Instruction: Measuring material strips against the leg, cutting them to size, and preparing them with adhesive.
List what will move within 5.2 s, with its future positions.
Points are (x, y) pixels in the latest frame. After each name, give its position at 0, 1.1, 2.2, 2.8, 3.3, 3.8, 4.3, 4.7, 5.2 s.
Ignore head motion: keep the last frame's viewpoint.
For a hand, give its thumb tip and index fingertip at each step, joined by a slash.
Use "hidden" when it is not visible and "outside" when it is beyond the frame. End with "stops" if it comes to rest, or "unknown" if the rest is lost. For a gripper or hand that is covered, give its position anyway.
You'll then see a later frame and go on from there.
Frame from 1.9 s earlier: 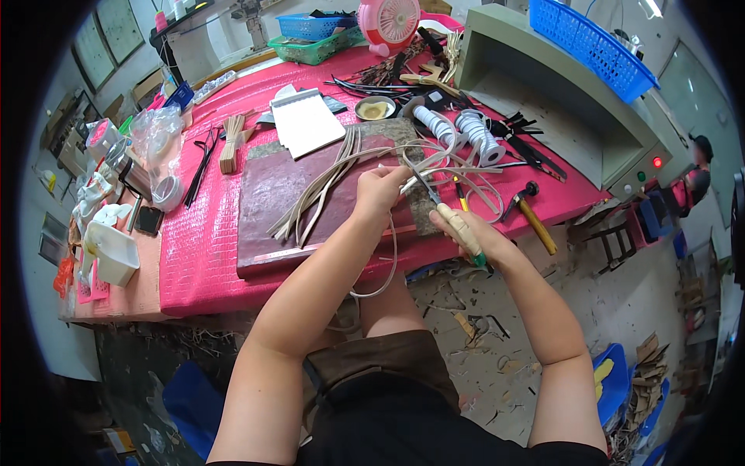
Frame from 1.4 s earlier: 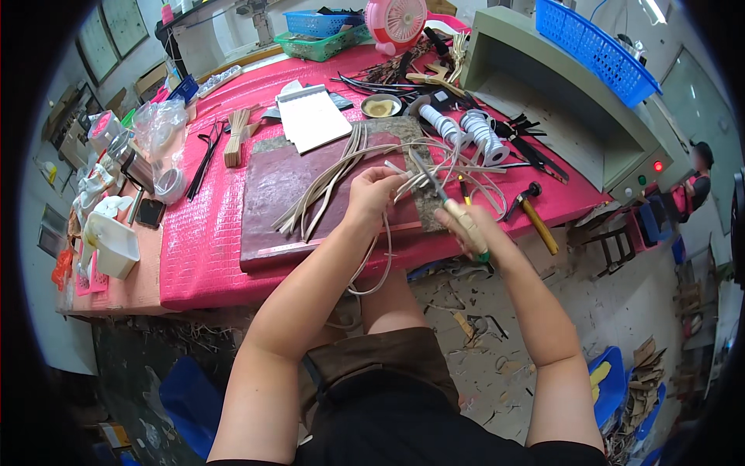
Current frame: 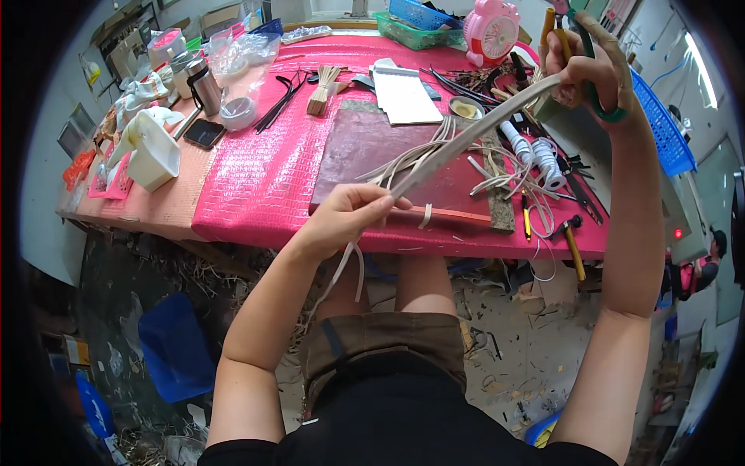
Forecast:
scissors with green and yellow handles: (570, 21) (580, 42) (594, 50) (561, 108) (482, 184) (472, 189) (469, 189) (479, 191) (477, 190)
long beige strip: (454, 146) (449, 159) (461, 175) (423, 182) (401, 200) (408, 204) stops
left hand: (394, 199)/(407, 205) (359, 222)/(356, 216) (382, 247)/(388, 251) (323, 200)/(321, 217) (319, 189)/(315, 192) (327, 190)/(320, 189) (326, 188)/(322, 190) (328, 195)/(331, 190) (324, 200)/(325, 193)
right hand: (570, 69)/(554, 54) (584, 90)/(569, 72) (597, 95)/(583, 80) (556, 151)/(551, 139) (491, 215)/(486, 197) (485, 220)/(472, 194) (482, 217)/(472, 196) (492, 220)/(483, 197) (480, 199)/(484, 200)

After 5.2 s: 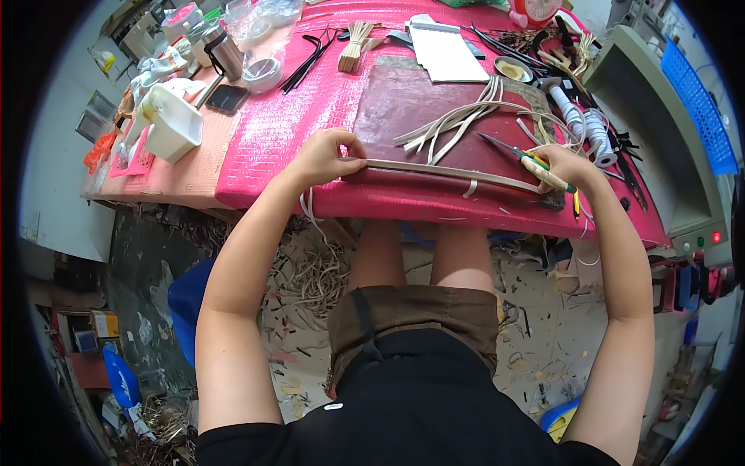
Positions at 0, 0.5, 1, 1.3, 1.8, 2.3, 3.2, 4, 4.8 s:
scissors with green and yellow handles: (526, 160) (528, 160) (546, 149) (441, 212) (416, 190) (429, 188) (539, 120) (575, 209) (568, 200)
long beige strip: (448, 172) (452, 171) (362, 187) (356, 194) (356, 202) (359, 196) (455, 162) (461, 223) (465, 191)
left hand: (360, 163)/(361, 156) (364, 162)/(363, 155) (399, 125)/(394, 127) (395, 128)/(391, 131) (396, 141)/(394, 142) (390, 142)/(387, 139) (446, 172)/(450, 185) (380, 247)/(377, 251) (381, 180)/(379, 175)
right hand: (530, 170)/(533, 171) (534, 177)/(537, 176) (536, 130)/(521, 143) (429, 218)/(426, 228) (406, 194)/(413, 218) (406, 191)/(416, 207) (489, 143)/(507, 127) (535, 207)/(551, 205) (547, 198)/(558, 202)

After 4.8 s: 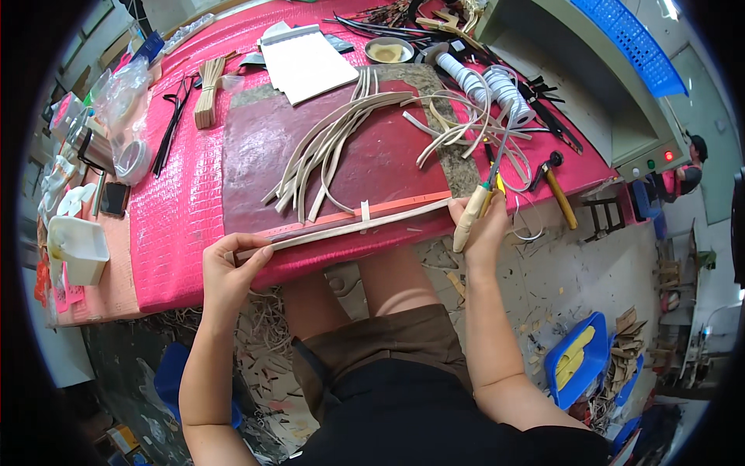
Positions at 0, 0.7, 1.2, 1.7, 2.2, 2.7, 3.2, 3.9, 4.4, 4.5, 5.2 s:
scissors with green and yellow handles: (488, 186) (493, 193) (497, 186) (499, 186) (497, 183) (478, 196) (573, 124) (456, 218) (451, 214) (448, 213) (536, 167)
long beige strip: (361, 225) (348, 225) (345, 224) (348, 224) (347, 223) (345, 219) (409, 152) (374, 234) (366, 240) (366, 241) (336, 299)
left hand: (268, 248)/(266, 242) (254, 248)/(247, 246) (246, 249)/(244, 243) (247, 249)/(245, 245) (248, 250)/(246, 245) (248, 252)/(245, 247) (328, 205)/(323, 200) (411, 157)/(400, 163) (406, 163)/(398, 165) (407, 163)/(399, 166) (372, 253)/(363, 251)
right hand: (461, 194)/(477, 191) (464, 201)/(487, 189) (465, 199)/(484, 188) (468, 202)/(487, 188) (469, 200)/(485, 189) (463, 197)/(482, 179) (550, 127)/(553, 127) (449, 226)/(441, 240) (459, 219)/(441, 236) (455, 221)/(446, 241) (533, 156)/(526, 163)

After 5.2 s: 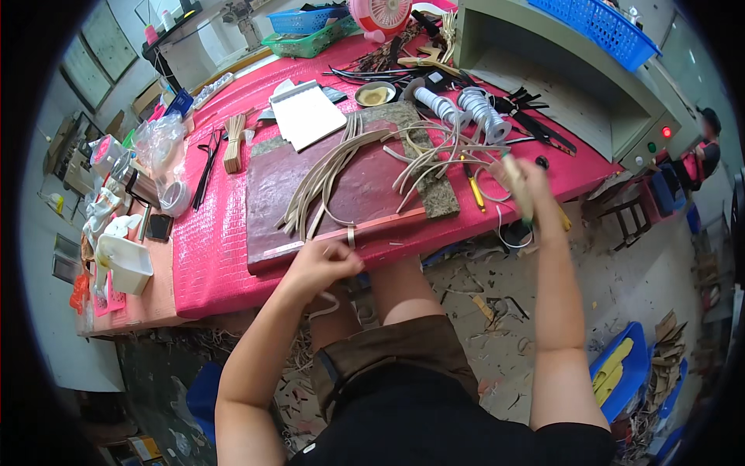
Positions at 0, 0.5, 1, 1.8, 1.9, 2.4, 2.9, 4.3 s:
scissors with green and yellow handles: (512, 175) (543, 151) stops
long beige strip: (331, 303) (267, 363) hidden hidden hidden (244, 309) (235, 259) (314, 236)
large bundle of cut beige strips: (326, 168) (326, 168) (326, 168) (326, 168) (326, 168) (326, 168) (333, 169) (217, 206)
small bunch of cut beige strips: (436, 158) (436, 158) (425, 151) (421, 96) (378, 136) (340, 169) (332, 170) (209, 212)
left hand: (359, 265)/(354, 265) (269, 335)/(269, 339) (337, 189)/(304, 171) (331, 180)/(309, 169) (324, 177)/(303, 171) (235, 237)/(229, 231) (236, 247)/(235, 248) (320, 237)/(316, 227)
right hand: (505, 165)/(503, 174) (503, 150)/(494, 109) (453, 148)/(439, 135) (398, 52)/(395, 64) (372, 102)/(365, 113) (395, 173)/(392, 142) (342, 166)/(327, 159) (377, 221)/(375, 210)

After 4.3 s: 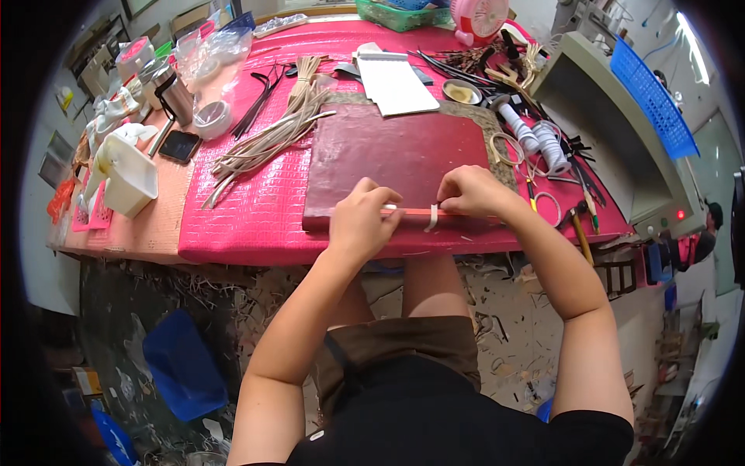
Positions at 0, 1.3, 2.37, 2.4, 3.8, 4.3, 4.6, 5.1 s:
long beige strip: (390, 207) (418, 205) (419, 245) (419, 245) (331, 253) (246, 286) (230, 253) (210, 196)
left hand: (397, 210)/(394, 199) (417, 207)/(417, 204) (415, 238)/(425, 220) (414, 239)/(425, 220) (200, 362)/(202, 360) (101, 426)/(108, 418) unknown
right hand: (450, 211)/(448, 200) (445, 213)/(447, 205) (435, 208)/(439, 205) (435, 208)/(439, 204) unknown

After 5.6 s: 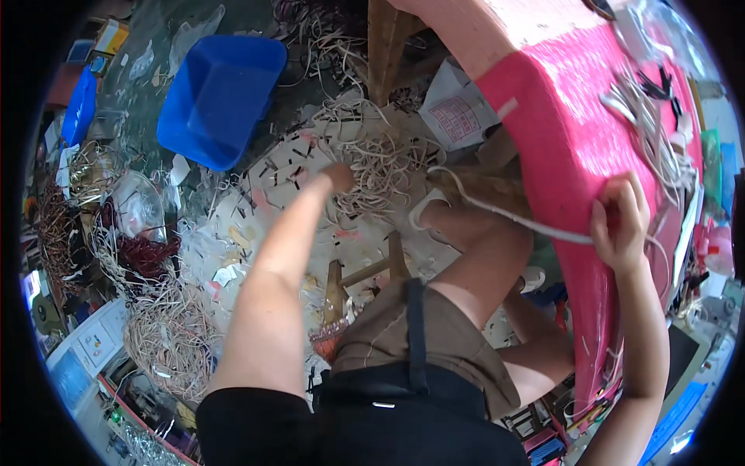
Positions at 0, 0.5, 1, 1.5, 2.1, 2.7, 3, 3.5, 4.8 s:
long beige strip: (530, 224) (503, 202) (484, 199) (495, 197) (545, 214) (589, 273) hidden hidden hidden
long beige strip: hidden hidden hidden (411, 196) (487, 280) (553, 404) (542, 397) (504, 383) hidden
left hand: (346, 185)/(344, 184) (389, 180)/(387, 172) (389, 177)/(385, 165) (412, 223)/(422, 220) (483, 320)/(501, 295) (521, 405)/(519, 395) (492, 385)/(485, 379) (472, 362)/(465, 350) (433, 215)/(431, 203)
right hand: (606, 198)/(609, 200) (622, 214)/(629, 222) (638, 239)/(636, 196) (624, 221)/(623, 187) (614, 225)/(623, 218) (583, 406)/(587, 402) (567, 409)/(567, 406) (547, 427)/(550, 423) (593, 261)/(654, 229)

